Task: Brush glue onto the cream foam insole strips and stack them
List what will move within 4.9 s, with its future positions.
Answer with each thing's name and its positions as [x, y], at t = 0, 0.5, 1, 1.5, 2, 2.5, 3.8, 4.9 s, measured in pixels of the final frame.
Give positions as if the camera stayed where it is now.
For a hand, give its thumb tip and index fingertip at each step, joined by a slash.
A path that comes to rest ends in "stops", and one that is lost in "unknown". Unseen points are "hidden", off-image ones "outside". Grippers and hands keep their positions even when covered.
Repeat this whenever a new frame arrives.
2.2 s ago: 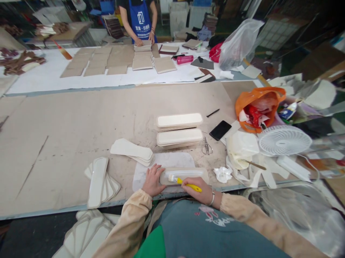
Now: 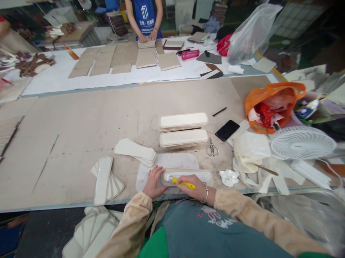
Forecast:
yellow-handled glue brush: [181, 182] [186, 179] [201, 180] [239, 182] [239, 187] [238, 181] [217, 177] [218, 170]
cream foam insole strip: [135, 149] [135, 149] [135, 149] [136, 149] [137, 147] [182, 181] [187, 178] [187, 177]
left hand: [166, 186]/[165, 171] [166, 186]/[165, 171] [166, 187]/[164, 171] [136, 154]/[141, 147] [135, 153]/[136, 149] [178, 185]/[175, 186] [167, 176]/[162, 171] [167, 176]/[164, 172]
right hand: [179, 186]/[178, 188] [184, 182]/[184, 185] [199, 182]/[199, 187] [235, 183]/[233, 185] [237, 188]/[235, 188] [229, 194]/[236, 192] [212, 182]/[215, 185] [210, 178]/[214, 177]

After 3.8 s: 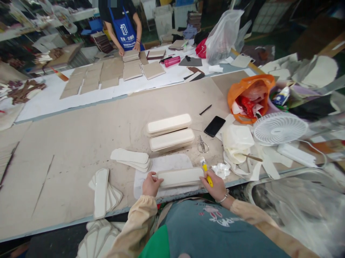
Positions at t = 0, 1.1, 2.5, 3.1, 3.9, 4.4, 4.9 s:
yellow-handled glue brush: [206, 172] [208, 165] [219, 150] [235, 136] [233, 130] stops
cream foam insole strip: [180, 178] [180, 176] [200, 175] [212, 171] [213, 169] stops
beige backing strip: [180, 181] [179, 178] [199, 175] [208, 169] stops
left hand: [161, 179]/[156, 175] [161, 178]/[159, 175] [186, 182]/[186, 174] [200, 178]/[203, 179] [204, 184]/[211, 183] [209, 186]/[209, 184] [209, 189]/[209, 186]
right hand: [203, 178]/[205, 180] [202, 174]/[205, 172] [213, 168]/[223, 159] [225, 145]/[235, 141] [222, 139]/[232, 133] stops

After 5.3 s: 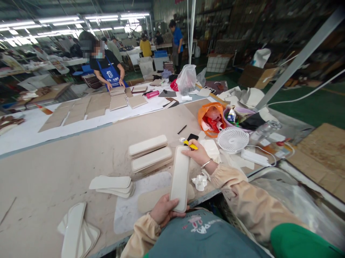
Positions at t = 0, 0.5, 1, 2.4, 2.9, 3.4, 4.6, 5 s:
yellow-handled glue brush: [189, 144] [187, 145] [184, 147] hidden hidden hidden [173, 148] [173, 145]
cream foam insole strip: [180, 178] [179, 178] [177, 181] [129, 211] outside [135, 201] [152, 167] [153, 160]
beige backing strip: [180, 178] [178, 179] [175, 182] [119, 217] outside [128, 204] [148, 165] [150, 158]
left hand: [180, 201]/[183, 198] [171, 184]/[180, 187] [174, 186]/[177, 184] [112, 227]/[121, 219] outside [121, 213]/[128, 212] [130, 173]/[129, 171] [134, 162]/[130, 161]

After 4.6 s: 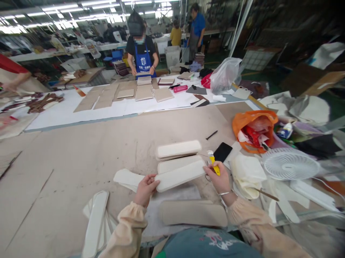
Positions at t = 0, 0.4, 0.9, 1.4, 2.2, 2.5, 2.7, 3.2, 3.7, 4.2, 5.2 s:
yellow-handled glue brush: [214, 163] [211, 157] [215, 157] [238, 199] [224, 206] [223, 215] [205, 220] [180, 218] [203, 215] [225, 219] [199, 219]
cream foam insole strip: [181, 176] [180, 166] stops
beige backing strip: [181, 176] [180, 165] [181, 164] hidden hidden hidden hidden hidden hidden hidden hidden
left hand: [160, 180]/[157, 176] [162, 166]/[156, 162] [161, 169]/[156, 164] [192, 227]/[194, 198] [163, 213]/[158, 199] [170, 225]/[165, 200] [171, 226]/[168, 199] [171, 226]/[169, 201] [170, 223]/[169, 202] stops
right hand: [205, 167]/[213, 167] [202, 159]/[210, 160] [206, 162]/[211, 162] [232, 210]/[236, 210] [222, 219]/[222, 219] [225, 228]/[222, 226] [210, 230]/[206, 231] [182, 224]/[180, 228] [203, 218]/[204, 225] [223, 222]/[223, 228] [200, 223]/[201, 230]

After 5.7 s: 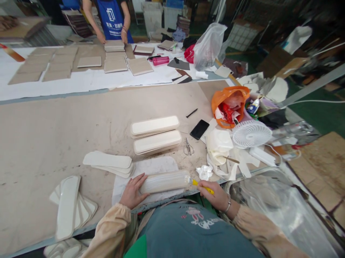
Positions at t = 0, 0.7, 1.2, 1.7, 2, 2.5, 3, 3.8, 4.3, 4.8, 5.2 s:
yellow-handled glue brush: [199, 185] [191, 186] [190, 187] [197, 183] [211, 180] [209, 176] [208, 174] [205, 180] [204, 179] [194, 176] [193, 175]
cream foam insole strip: [107, 160] [107, 160] [107, 160] [107, 160] [107, 160] [109, 160] [109, 160] [184, 192] [175, 191] [167, 181] [166, 182]
left hand: [147, 192]/[148, 176] [148, 193]/[148, 176] [146, 192]/[147, 176] [147, 195]/[147, 176] [142, 188]/[139, 172] [108, 166]/[123, 155] [108, 164]/[112, 162] [170, 204]/[169, 205] [154, 205]/[152, 205] [142, 188]/[139, 185] [142, 188]/[139, 183]
right hand: [199, 187]/[200, 194] [192, 190]/[191, 195] [191, 190]/[191, 195] [197, 185]/[196, 190] [211, 182]/[210, 182] [207, 180]/[207, 178] [207, 178]/[206, 177] [200, 190]/[208, 193] [200, 186]/[206, 188] [190, 182]/[193, 184] [189, 182]/[191, 184]

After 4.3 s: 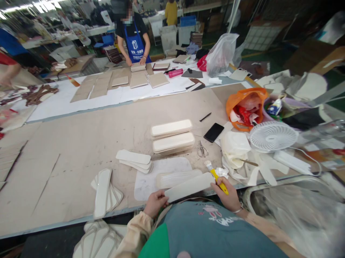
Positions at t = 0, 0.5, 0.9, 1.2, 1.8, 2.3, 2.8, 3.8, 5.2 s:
yellow-handled glue brush: [217, 177] [207, 175] [206, 174] [208, 174] [195, 178] [204, 167] [207, 168] [235, 145] [230, 155]
cream foam insole strip: [189, 187] [181, 178] [180, 179] [179, 179] [177, 179] [179, 179] [180, 179] [217, 173] [193, 166]
beige backing strip: [177, 179] [177, 179] [177, 179] [177, 179] [177, 179] [177, 179] [180, 180] [218, 175] [194, 168]
left hand: [169, 197]/[168, 198] [159, 183]/[157, 179] [159, 183]/[157, 178] [159, 182]/[157, 178] [160, 181]/[157, 179] [160, 181]/[157, 178] [159, 182]/[158, 178] [169, 154]/[178, 153] [200, 172]/[194, 162]
right hand: [213, 184]/[219, 187] [204, 180]/[206, 182] [203, 181]/[205, 183] [205, 182]/[205, 185] [197, 188]/[195, 186] [201, 175]/[203, 174] [201, 176]/[204, 174] [238, 166]/[247, 156] [224, 164]/[233, 161]

